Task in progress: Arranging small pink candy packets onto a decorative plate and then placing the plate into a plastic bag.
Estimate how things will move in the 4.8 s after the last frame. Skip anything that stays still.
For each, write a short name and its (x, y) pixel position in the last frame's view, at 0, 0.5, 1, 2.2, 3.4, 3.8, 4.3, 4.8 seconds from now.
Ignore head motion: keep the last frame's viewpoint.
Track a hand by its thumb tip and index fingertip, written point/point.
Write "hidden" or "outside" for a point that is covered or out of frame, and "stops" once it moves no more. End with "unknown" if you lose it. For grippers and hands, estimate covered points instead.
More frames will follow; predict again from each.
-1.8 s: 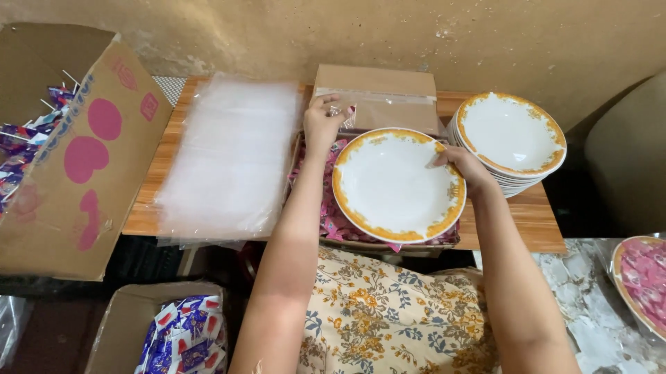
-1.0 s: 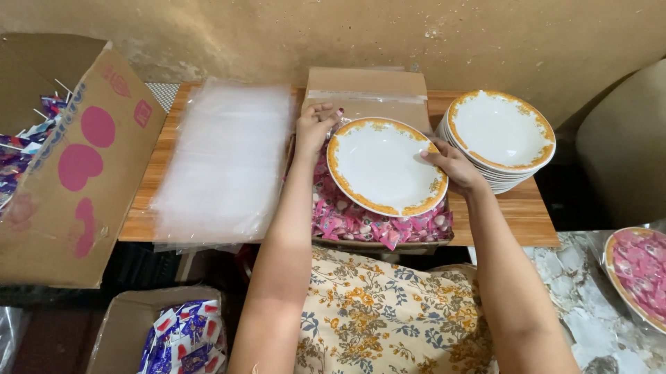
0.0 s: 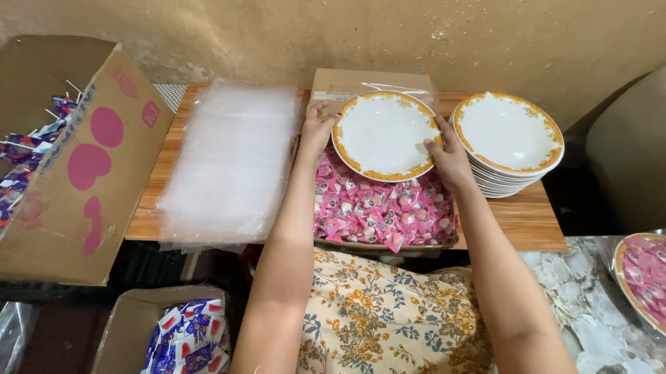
white plate with yellow floral rim: (387, 136) (380, 121) (378, 109) stops
clear plastic bag: (389, 104) (380, 89) (381, 77) stops
pink candy packet: hidden hidden hidden hidden (398, 138) (401, 131) (382, 119) (378, 115)
left hand: (341, 117)/(328, 102) (337, 107)/(328, 91) (333, 115)/(329, 101) (320, 197)/(321, 187) (342, 136)/(354, 126) (340, 134)/(357, 125) (351, 140)/(358, 131) (362, 130)/(362, 127)
right hand: (431, 142)/(443, 117) (427, 127)/(443, 113) (426, 121)/(434, 118) (387, 203)/(388, 193) (408, 149)/(404, 136) (416, 136)/(412, 128) (411, 137)/(401, 136) (389, 130)/(385, 117)

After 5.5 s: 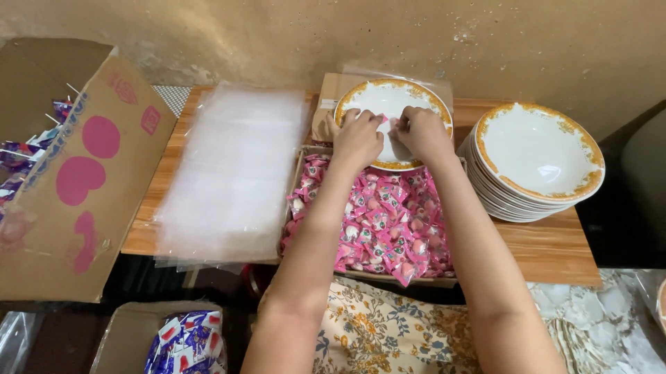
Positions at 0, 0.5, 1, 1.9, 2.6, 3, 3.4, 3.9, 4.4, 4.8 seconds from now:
pink candy packet: hidden hidden hidden hidden hidden hidden (353, 203) (346, 180) (350, 159) (355, 160)
pink candy packet: hidden hidden hidden hidden hidden hidden hidden (381, 209) (409, 175) (403, 171)
left hand: (374, 135)/(381, 120) (385, 131)/(386, 118) (377, 131)/(382, 118) (357, 146)/(353, 140) (328, 222)/(322, 210) (337, 214)/(333, 205) (356, 213)/(358, 202) (351, 189)/(355, 177) (350, 165)/(352, 153) (351, 161)/(354, 152)
right hand: (400, 131)/(405, 130) (400, 129)/(397, 119) (413, 131)/(407, 119) (429, 164)/(422, 165) (402, 229)/(389, 219) (387, 213)/(381, 205) (387, 205)/(400, 202) (382, 220)/(389, 211) (404, 184)/(409, 176) (410, 181)/(408, 166)

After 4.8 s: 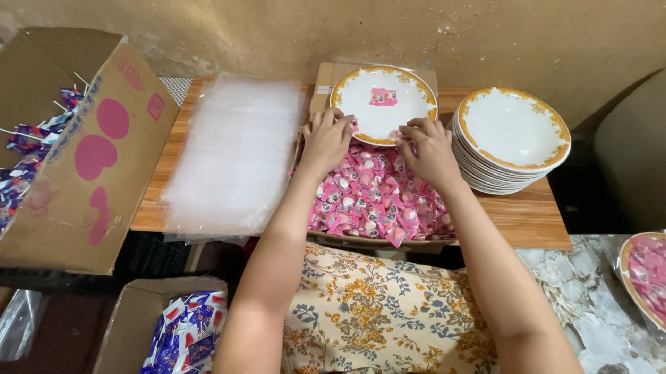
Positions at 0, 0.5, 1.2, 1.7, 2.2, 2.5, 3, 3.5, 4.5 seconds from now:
pink candy packet: (354, 126) (366, 128) (359, 109) (364, 88) (367, 93) (363, 98) stops
pink candy packet: (396, 134) (391, 126) (408, 113) (405, 92) (401, 95) stops
left hand: (350, 127)/(352, 121) (359, 131)/(361, 121) (376, 115)/(363, 112) (375, 96)/(368, 88) (367, 103)/(367, 95) (359, 116)/(360, 108) (362, 183)/(356, 174) (356, 213)/(356, 182) (364, 183)/(366, 169)
right hand: (402, 144)/(401, 131) (395, 145)/(395, 128) (404, 122)/(406, 120) (409, 100)/(408, 98) (411, 103)/(406, 98) (409, 111)/(407, 110) (411, 190)/(414, 182) (410, 230)/(404, 204) (406, 187)/(401, 166)

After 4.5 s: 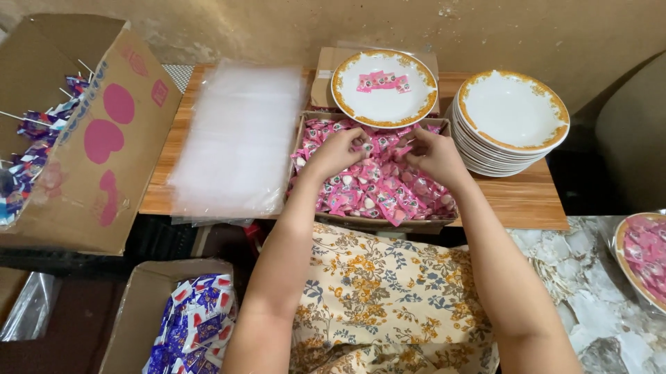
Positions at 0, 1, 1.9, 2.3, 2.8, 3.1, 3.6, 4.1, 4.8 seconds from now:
pink candy packet: (364, 145) (367, 133) (357, 117) (358, 105) (371, 99) (372, 93) (374, 90) (374, 96) (374, 96)
pink candy packet: (404, 149) (395, 131) (403, 121) (404, 106) (393, 104) (389, 93) (389, 90) (388, 91) (387, 97)
left hand: (366, 159)/(369, 145) (367, 140)/(367, 133) (362, 125)/(353, 114) (357, 110)/(357, 104) (366, 109)/(368, 106) (371, 103)/(372, 94) (367, 102)/(372, 91) (352, 101)/(355, 98) (348, 143)/(345, 149)
right hand: (407, 161)/(402, 142) (400, 142)/(403, 122) (409, 131)/(413, 112) (405, 120)/(404, 109) (401, 114)/(392, 105) (397, 111)/(390, 97) (396, 109)/(390, 91) (402, 103)/(396, 93) (403, 177)/(391, 163)

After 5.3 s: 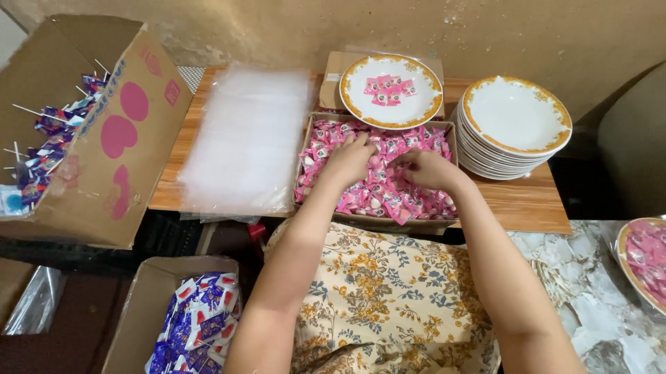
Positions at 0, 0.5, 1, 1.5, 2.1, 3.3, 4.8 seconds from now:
pink candy packet: hidden (378, 152) (373, 130) (365, 120) (367, 100) (374, 90) (373, 87)
pink candy packet: hidden (401, 152) (404, 140) (411, 128) (418, 114) (411, 94) (409, 92)
left hand: (364, 170)/(372, 154) (375, 159)/(378, 153) (379, 141)/(382, 119) (369, 121)/(372, 115) (370, 107)/(367, 91) (384, 104)/(373, 95) (378, 112)/(379, 100)
right hand: (406, 180)/(392, 170) (403, 168)/(398, 143) (407, 153)/(408, 119) (411, 142)/(415, 120) (416, 119)/(418, 107) (413, 106)/(409, 100) (414, 103)/(410, 95)

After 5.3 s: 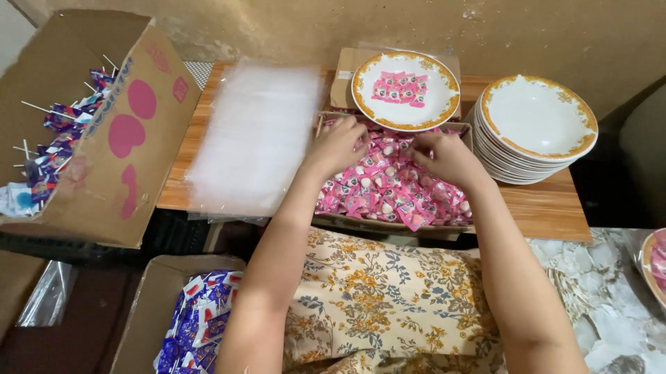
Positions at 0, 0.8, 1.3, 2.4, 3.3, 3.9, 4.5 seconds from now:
pink candy packet: hidden hidden (368, 165) (392, 122) (379, 120) (376, 110) (368, 89)
pink candy packet: hidden hidden hidden (420, 137) (434, 118) (428, 120) (433, 102)
left hand: (366, 147)/(361, 144) (361, 196)/(362, 176) (370, 181)/(372, 164) (384, 136)/(392, 121) (372, 115)/(381, 115) (379, 125)/(385, 112) (364, 98)/(369, 92)
right hand: (413, 159)/(414, 155) (413, 214)/(407, 185) (416, 190)/(413, 177) (427, 145)/(426, 134) (431, 130)/(439, 112) (424, 124)/(426, 115) (437, 109)/(430, 101)

